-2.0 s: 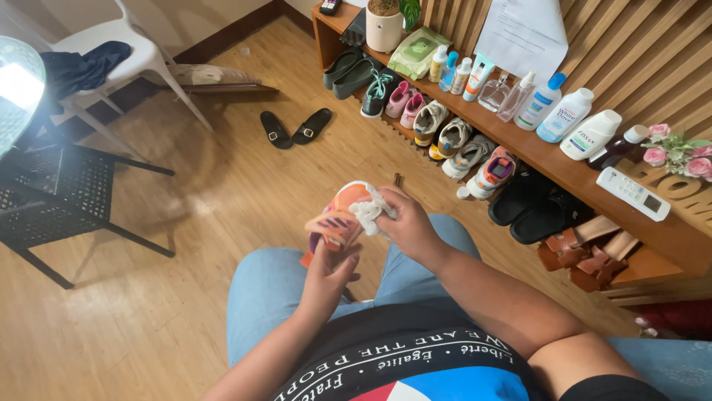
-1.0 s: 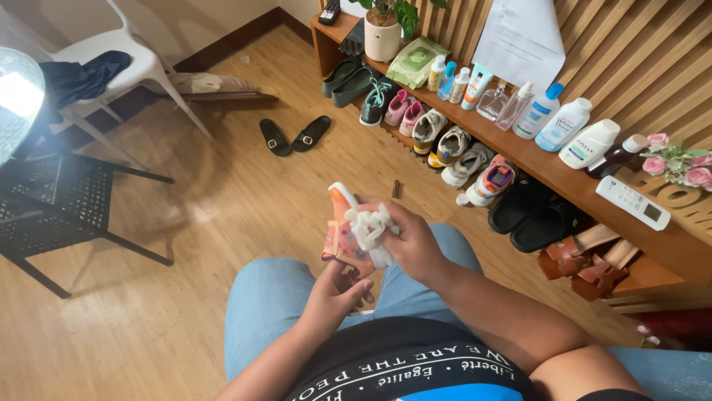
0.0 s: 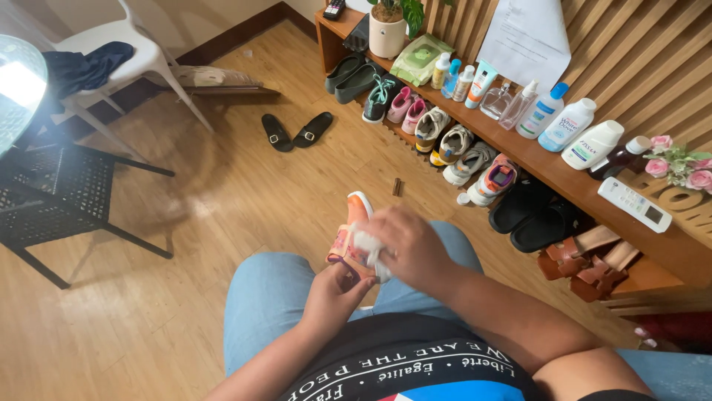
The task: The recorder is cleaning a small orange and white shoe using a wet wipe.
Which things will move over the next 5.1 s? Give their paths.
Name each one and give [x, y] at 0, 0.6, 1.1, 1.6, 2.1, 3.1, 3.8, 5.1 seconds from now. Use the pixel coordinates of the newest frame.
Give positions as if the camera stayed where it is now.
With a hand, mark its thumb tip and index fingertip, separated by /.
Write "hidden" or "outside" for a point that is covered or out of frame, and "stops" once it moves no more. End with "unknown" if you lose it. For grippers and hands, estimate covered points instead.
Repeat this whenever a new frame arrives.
crumpled white wet wipe: [368, 247] [368, 249] [366, 250] [358, 269] [373, 245] [391, 209] [365, 260] [369, 260]
left hand: [372, 278]/[356, 288] [369, 274]/[357, 279] [370, 279]/[352, 288] [363, 279]/[358, 278] [372, 278]/[349, 288] [368, 275]/[358, 279] [361, 271]/[358, 261] [365, 270]/[357, 269]
right hand: [379, 245]/[356, 228] [375, 252]/[355, 229] [377, 253]/[358, 236] [368, 264]/[351, 252] [383, 247]/[362, 230] [404, 218]/[392, 202] [367, 262]/[358, 245] [365, 263]/[363, 246]

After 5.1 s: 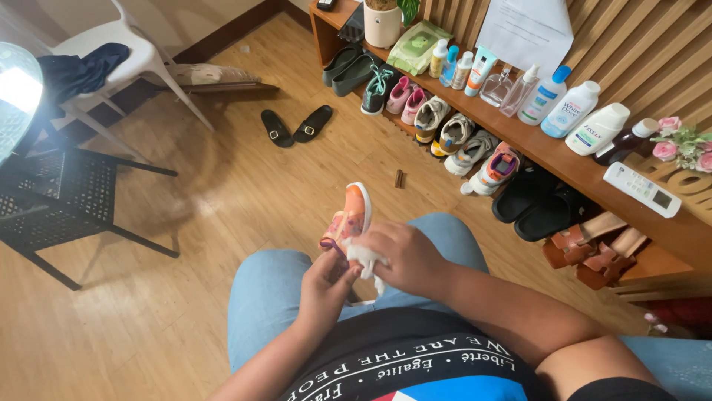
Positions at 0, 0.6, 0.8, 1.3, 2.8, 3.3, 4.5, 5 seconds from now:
small orange and white shoe: [348, 228] [347, 227] [351, 230] [351, 230] [340, 225] [340, 226] [339, 225] [333, 232]
crumpled white wet wipe: [364, 257] [369, 250] [380, 224] [375, 240] [364, 248] [372, 231] [346, 252] [363, 235]
left hand: [361, 268]/[353, 266] [357, 264]/[356, 261] [357, 266]/[357, 264] [360, 268]/[360, 261] [350, 258]/[346, 248] [364, 267]/[346, 247] [349, 267]/[352, 232] [344, 264]/[349, 240]
right hand: [360, 261]/[357, 244] [376, 252]/[361, 237] [385, 228]/[375, 212] [377, 240]/[368, 224] [356, 259]/[354, 233] [364, 241]/[363, 219] [353, 249]/[338, 237] [367, 244]/[350, 224]

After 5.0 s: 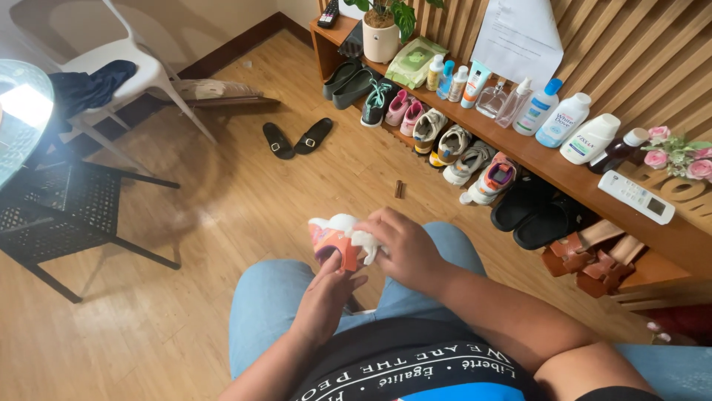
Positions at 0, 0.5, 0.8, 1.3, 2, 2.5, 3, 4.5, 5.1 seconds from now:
crumpled white wet wipe: [365, 243] [349, 279] [353, 266] [363, 242] [349, 268] [355, 251] stops
left hand: [346, 272]/[350, 248] [352, 268]/[358, 256] [352, 265]/[358, 246] [351, 267]/[357, 249] [363, 280]/[361, 279] [361, 276]/[351, 288] [350, 262]/[347, 272] [329, 263]/[337, 262] [331, 262]/[340, 262]
right hand: [369, 252]/[351, 232] [352, 277]/[338, 258] [358, 266]/[341, 248] [363, 252]/[350, 230] [349, 263]/[331, 255] [350, 254]/[342, 243] [355, 253]/[346, 241] stops

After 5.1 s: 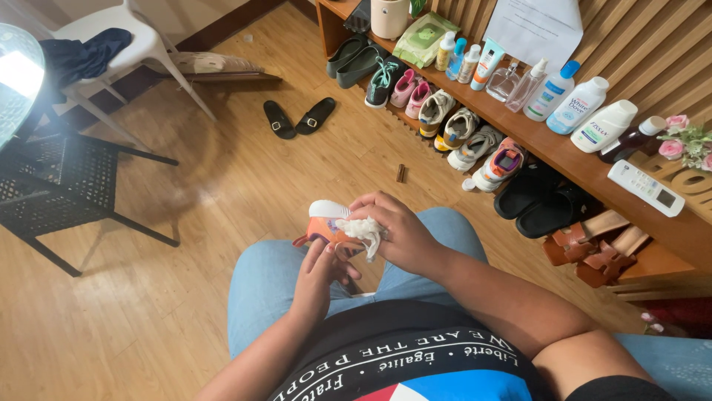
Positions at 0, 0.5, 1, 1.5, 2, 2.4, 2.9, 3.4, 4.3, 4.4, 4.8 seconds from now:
small orange and white shoe: [330, 226] [348, 232] [351, 235] [357, 246] [356, 248] [354, 244] [354, 244] [316, 229] [341, 242] [339, 240] [335, 231]
crumpled white wet wipe: [362, 232] [373, 218] [373, 220] [365, 234] [363, 242] [369, 250] [361, 240] [377, 246] [374, 235] [374, 233] [388, 197]
left hand: [331, 245]/[340, 246] [356, 258]/[358, 253] [365, 264]/[361, 253] [352, 249]/[349, 261] [355, 251]/[347, 267] [351, 254]/[346, 267] [356, 253]/[348, 267] [308, 231]/[315, 234] [373, 266]/[373, 265] [364, 263]/[366, 263] [357, 249]/[359, 248]
right hand: [353, 238]/[349, 221] [363, 223]/[361, 211] [363, 228]/[354, 213] [361, 238]/[355, 227] [366, 240]/[353, 232] [376, 246]/[357, 241] [368, 236]/[349, 227] [385, 243]/[366, 236] [371, 232]/[359, 221] [371, 231]/[359, 218] [379, 206]/[371, 176]

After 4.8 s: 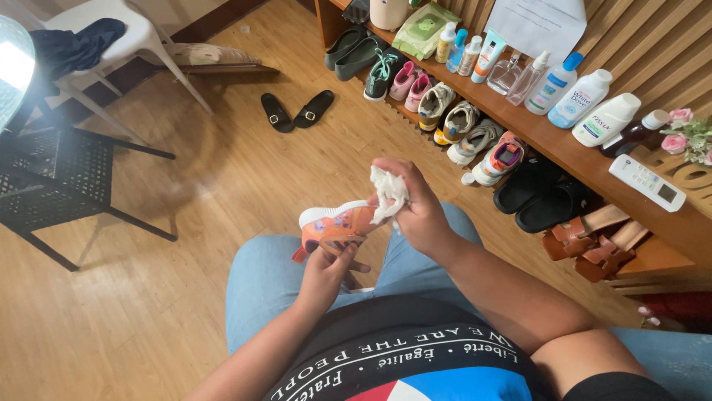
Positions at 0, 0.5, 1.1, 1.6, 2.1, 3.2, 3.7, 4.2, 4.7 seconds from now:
small orange and white shoe: [335, 226] [332, 228] [339, 225] [334, 229] [333, 230] [331, 220] [330, 210] [337, 211] [345, 211]
crumpled white wet wipe: [388, 192] [360, 203] [375, 186] [338, 207] [342, 205] [383, 191] [377, 200] [383, 198] [384, 198]
left hand: [357, 244]/[359, 244] [351, 243]/[354, 239] [379, 260]/[372, 229] [374, 273]/[363, 244] [374, 271]/[357, 239] [368, 257]/[364, 226] [337, 240]/[336, 215] [364, 257]/[345, 223] [331, 235]/[339, 243]
right hand: [379, 201]/[372, 171] [366, 217]/[345, 197] [370, 197]/[364, 179] [348, 219]/[341, 207] [353, 214]/[343, 202] [367, 199]/[373, 176] [368, 201]/[366, 175] [374, 199]/[370, 176] [376, 202]/[371, 179]

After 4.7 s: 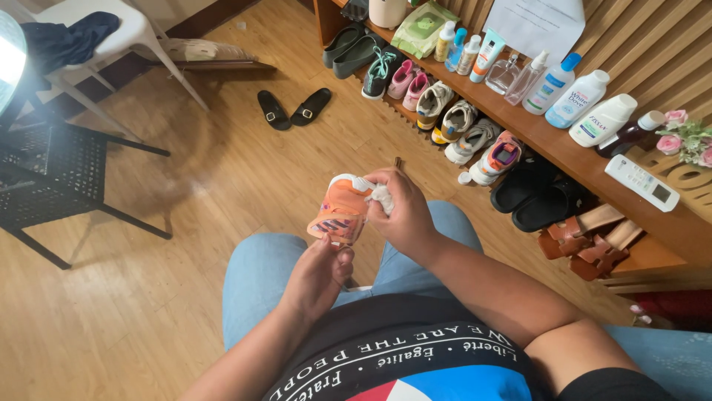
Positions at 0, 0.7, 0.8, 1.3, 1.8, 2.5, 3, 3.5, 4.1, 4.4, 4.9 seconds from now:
small orange and white shoe: [342, 211] [329, 212] [334, 211] [331, 224] [328, 225] [338, 247] [339, 247] [341, 245] [343, 245] [352, 255] [353, 259]
crumpled white wet wipe: [380, 197] [380, 192] [371, 193] [345, 201] [360, 232] [353, 253] [356, 274] [352, 258] [348, 258] [345, 238] [356, 242]
left hand: [328, 235]/[336, 243] [326, 231]/[330, 232] [332, 229]/[338, 227] [333, 235]/[339, 237] [333, 233]/[333, 239] [332, 231]/[337, 246] [333, 231]/[340, 238] [326, 234]/[337, 257] [321, 237]/[341, 258] stops
right hand: [373, 201]/[368, 177] [367, 196]/[371, 171] [358, 199]/[360, 183] [339, 224]/[331, 211] [364, 236]/[349, 221] [358, 253]/[349, 246] [359, 270]/[350, 267] [351, 260]/[341, 257] [348, 254]/[341, 250] [351, 241]/[343, 237] [354, 247]/[346, 239]

